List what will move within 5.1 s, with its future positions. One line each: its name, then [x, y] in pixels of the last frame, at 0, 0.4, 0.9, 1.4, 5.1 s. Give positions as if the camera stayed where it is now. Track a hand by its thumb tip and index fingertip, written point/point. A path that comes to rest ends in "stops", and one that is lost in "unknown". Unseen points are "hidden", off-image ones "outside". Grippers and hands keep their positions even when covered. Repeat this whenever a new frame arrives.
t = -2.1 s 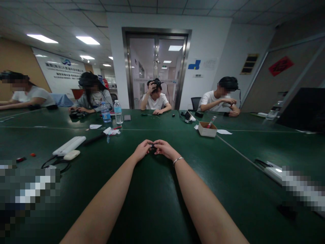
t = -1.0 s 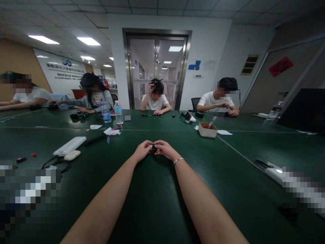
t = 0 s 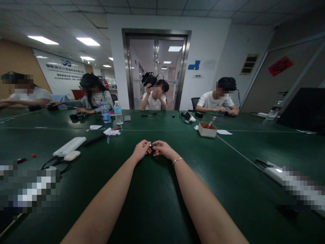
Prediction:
small black adapter: [152, 148] [154, 147] [154, 146] [153, 146] [161, 143]
right hand: [152, 148]/[153, 145] [151, 150]/[152, 146] [151, 150]/[152, 146] [152, 150]/[152, 146] [159, 145]/[158, 143]

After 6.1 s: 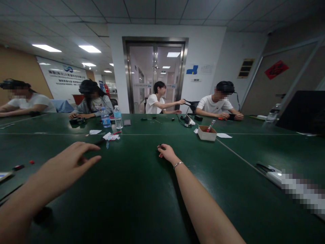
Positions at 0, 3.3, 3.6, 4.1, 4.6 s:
left hand: [98, 158]/[97, 151] [153, 153]/[155, 150] [162, 146]/[165, 139] [155, 150]/[159, 147] [153, 149]/[154, 148]

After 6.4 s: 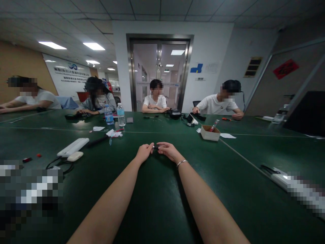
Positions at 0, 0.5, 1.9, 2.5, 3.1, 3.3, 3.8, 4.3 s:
left hand: [153, 143]/[152, 153] [153, 143]/[153, 153] [155, 146]/[155, 145] [155, 146]/[154, 148] [153, 144]/[152, 152] [153, 144]/[152, 152] [155, 147]/[155, 146] [154, 145]/[155, 145]

